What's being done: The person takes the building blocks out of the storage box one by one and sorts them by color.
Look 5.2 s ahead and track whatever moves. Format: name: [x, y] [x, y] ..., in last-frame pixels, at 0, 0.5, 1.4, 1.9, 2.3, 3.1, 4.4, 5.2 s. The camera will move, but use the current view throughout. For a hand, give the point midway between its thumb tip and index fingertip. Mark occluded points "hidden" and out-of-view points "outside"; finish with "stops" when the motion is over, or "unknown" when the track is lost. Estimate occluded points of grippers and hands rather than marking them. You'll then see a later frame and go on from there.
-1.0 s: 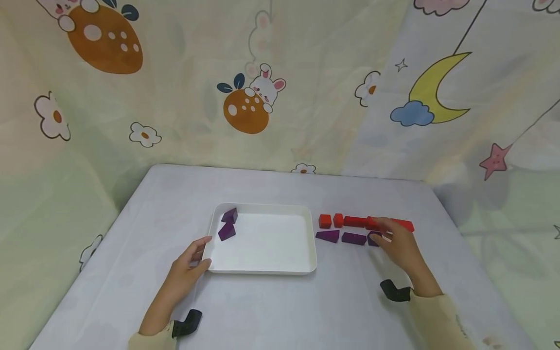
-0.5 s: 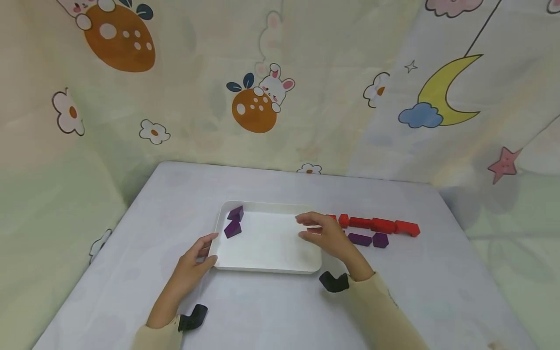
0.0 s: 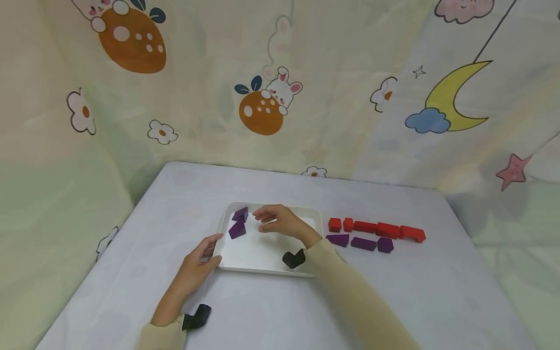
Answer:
purple angular block: [237, 229] [237, 230] [296, 220] [365, 229] [405, 239] [403, 247] stops
right hand: [258, 224] [243, 226] [302, 218] [372, 229] [413, 240] [416, 241] [274, 207] [244, 214]

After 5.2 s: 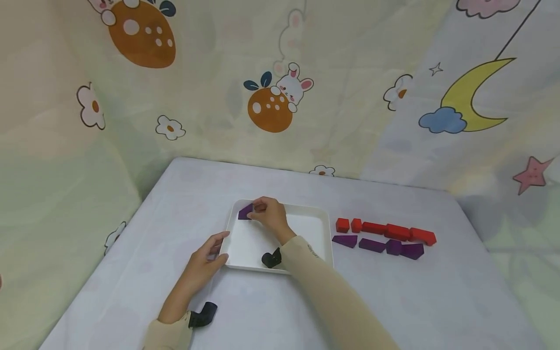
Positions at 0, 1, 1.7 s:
purple wedge-shaped block: [246, 212] [308, 209] [394, 234]
right hand: [251, 211] [315, 208] [400, 230]

